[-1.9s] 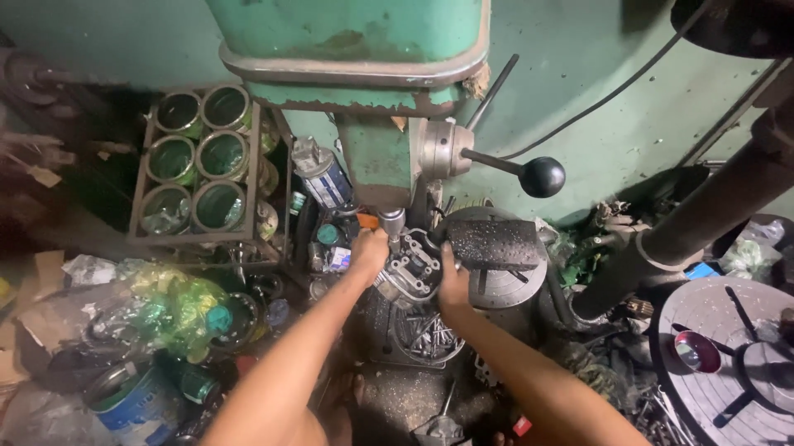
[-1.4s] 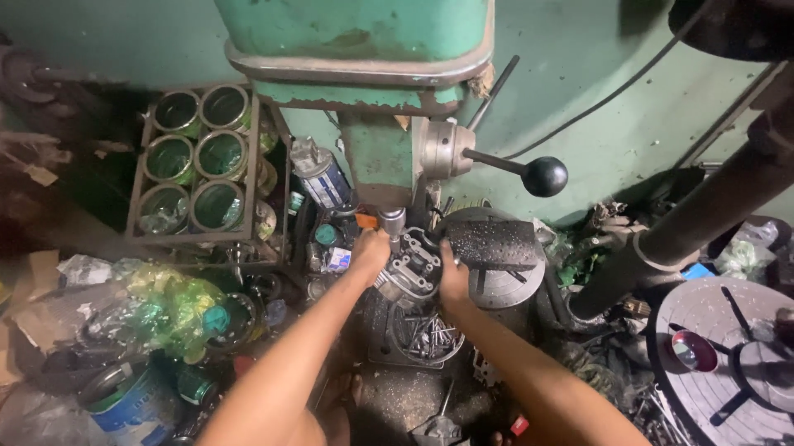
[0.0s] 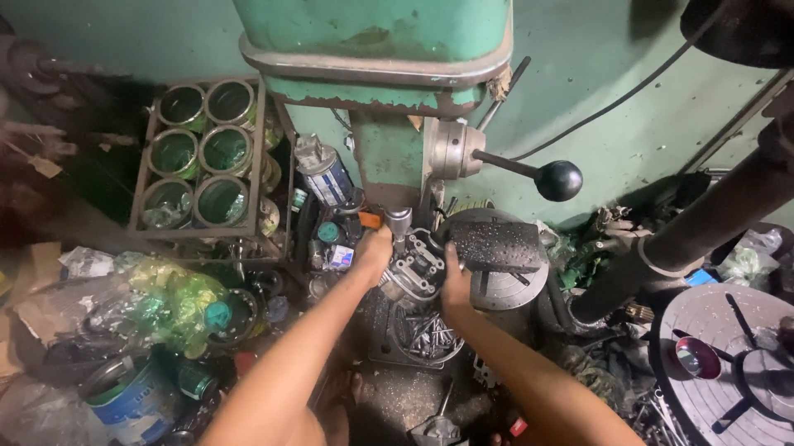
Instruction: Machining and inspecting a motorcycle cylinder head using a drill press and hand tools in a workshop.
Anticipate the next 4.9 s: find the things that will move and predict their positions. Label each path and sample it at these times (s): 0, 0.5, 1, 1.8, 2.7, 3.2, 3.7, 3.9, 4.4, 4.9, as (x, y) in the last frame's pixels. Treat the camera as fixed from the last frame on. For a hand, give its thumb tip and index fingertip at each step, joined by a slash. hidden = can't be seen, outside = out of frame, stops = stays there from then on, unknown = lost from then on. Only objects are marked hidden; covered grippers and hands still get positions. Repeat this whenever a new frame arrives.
left hand: (392, 229)/(389, 245) (397, 256)/(383, 251) (389, 238)/(388, 242) (396, 229)/(389, 246) stops
right hand: (429, 228)/(434, 258) (435, 234)/(437, 262) (439, 239)/(443, 265) (441, 241)/(441, 266) (441, 238)/(441, 263) (446, 244)/(450, 267) (448, 242)/(451, 267) (439, 239)/(441, 265) (446, 243)/(446, 268) (438, 241)/(442, 268)

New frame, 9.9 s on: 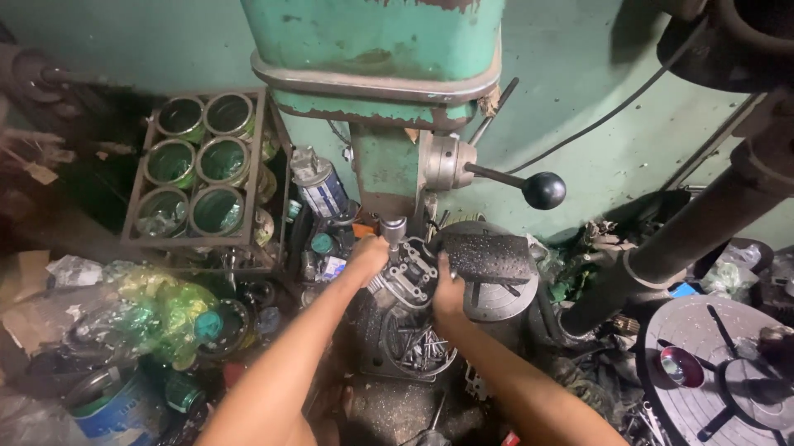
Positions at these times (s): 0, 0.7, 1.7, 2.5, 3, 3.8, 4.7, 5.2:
left hand: (389, 236)/(387, 250) (389, 236)/(386, 248) (388, 239)/(388, 260) (391, 241)/(389, 257) (390, 246)/(393, 263) (394, 240)/(390, 259) (395, 246)/(370, 260) (387, 246)/(389, 262)
right hand: (430, 248)/(430, 277) (436, 263)/(434, 284) (438, 256)/(439, 279) (439, 258)/(439, 279) (438, 257)/(437, 281) (443, 259)/(439, 281) (439, 257)/(443, 280) (441, 264)/(440, 285)

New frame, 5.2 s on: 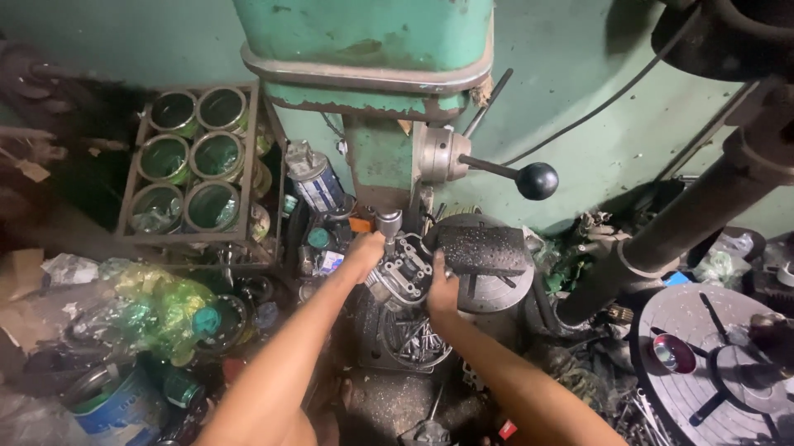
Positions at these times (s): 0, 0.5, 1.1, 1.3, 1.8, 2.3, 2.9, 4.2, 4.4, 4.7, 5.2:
left hand: (383, 239)/(385, 255) (387, 241)/(380, 249) (384, 234)/(386, 253) (387, 224)/(386, 244) (401, 253)/(383, 255) (399, 275)/(380, 255) (396, 245)/(384, 258) (387, 236)/(387, 259) stops

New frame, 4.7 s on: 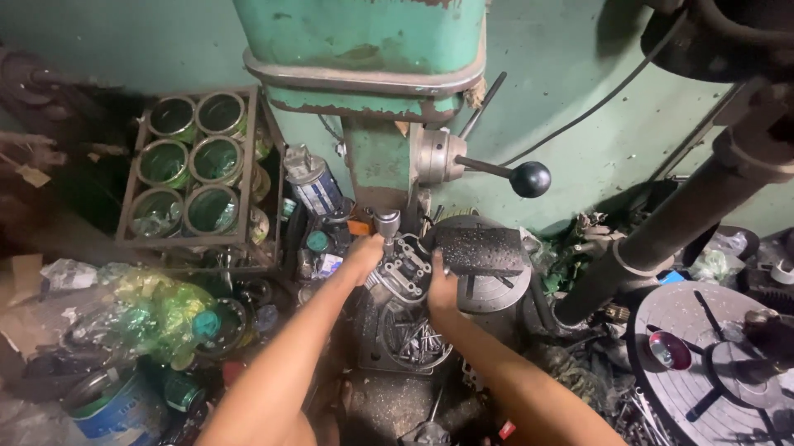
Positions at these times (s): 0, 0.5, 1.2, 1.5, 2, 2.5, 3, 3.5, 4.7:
right hand: (423, 249)/(428, 274) (427, 247)/(433, 274) (437, 256)/(444, 278) (434, 256)/(437, 280) (434, 257)/(436, 278) (434, 257)/(438, 280) (430, 249)/(432, 273) (430, 251)/(437, 275) (426, 249)/(428, 274)

